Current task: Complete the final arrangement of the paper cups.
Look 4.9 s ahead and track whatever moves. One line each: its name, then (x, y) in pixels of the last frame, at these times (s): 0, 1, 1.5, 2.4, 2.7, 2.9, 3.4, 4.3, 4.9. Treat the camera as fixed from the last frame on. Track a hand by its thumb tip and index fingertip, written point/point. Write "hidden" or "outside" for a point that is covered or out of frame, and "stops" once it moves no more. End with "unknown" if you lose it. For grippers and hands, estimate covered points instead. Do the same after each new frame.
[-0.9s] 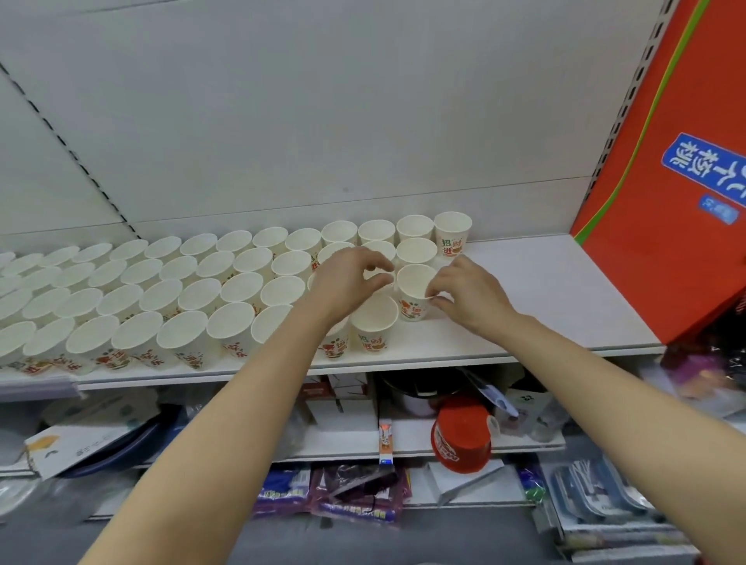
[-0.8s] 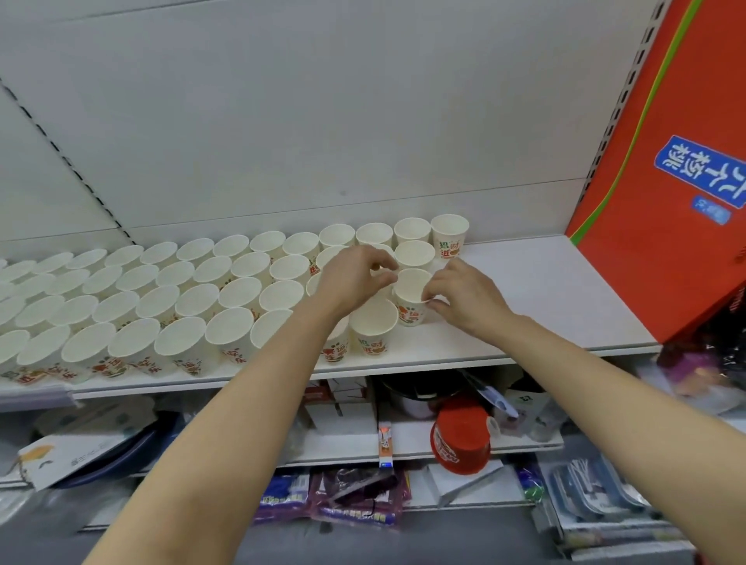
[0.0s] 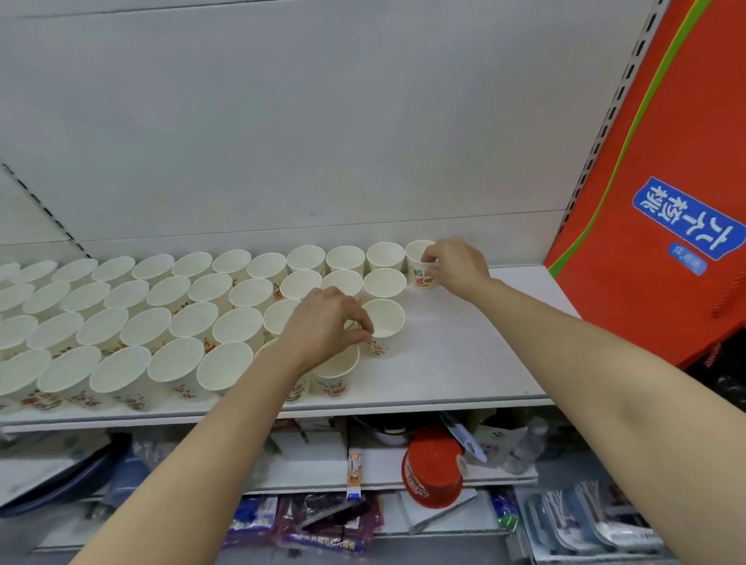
white printed paper cup: (422, 263) (385, 371) (384, 370) (376, 373) hidden hidden hidden (387, 373) (387, 367)
left hand: (372, 335)/(370, 331) (334, 379)/(333, 354) (334, 377)/(336, 369) (259, 392)/(253, 362) (274, 392)/(271, 371) (282, 382)/(278, 367) (283, 381)/(280, 363) (335, 376)/(337, 357) (345, 368)/(339, 358)
right hand: (434, 266)/(426, 260) (408, 377)/(404, 374) (400, 375)/(402, 365) (374, 378)/(374, 360) (350, 380)/(348, 361) (348, 379)/(345, 363) (345, 377)/(346, 363) (392, 371)/(390, 356) (399, 365)/(392, 362)

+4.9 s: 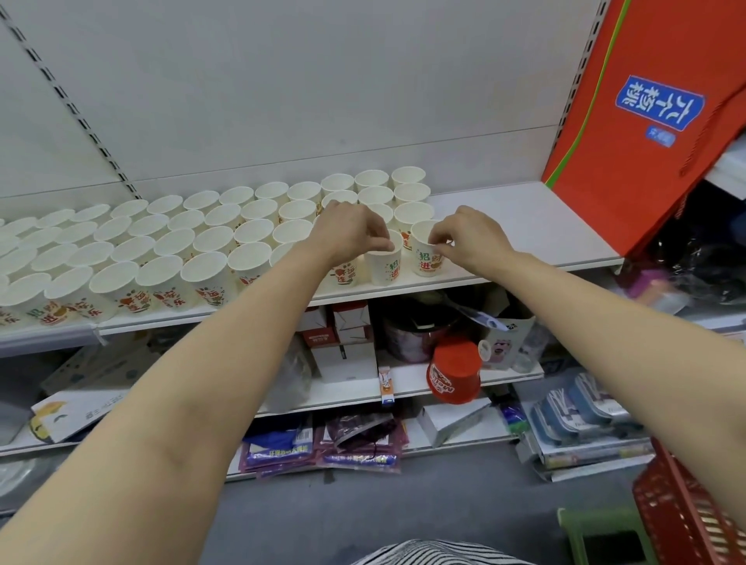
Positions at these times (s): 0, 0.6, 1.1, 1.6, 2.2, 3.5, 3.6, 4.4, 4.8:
white printed paper cup: (384, 257) (398, 242) (391, 231) (389, 227) (381, 246) (382, 254) stops
left hand: (396, 244)/(388, 240) (386, 233)/(387, 228) (364, 200)/(376, 199) (371, 225)/(374, 222) (378, 239)/(377, 235) (381, 259)/(380, 253) (381, 259)/(380, 252) (363, 260)/(363, 241) (381, 260)/(378, 237)
right hand: (436, 245)/(430, 245) (421, 238)/(422, 212) (383, 244)/(401, 207) (379, 245)/(404, 204) (446, 242)/(441, 216) (435, 245)/(427, 245) (432, 245)/(426, 245) (435, 247)/(425, 247) (419, 250)/(420, 240)

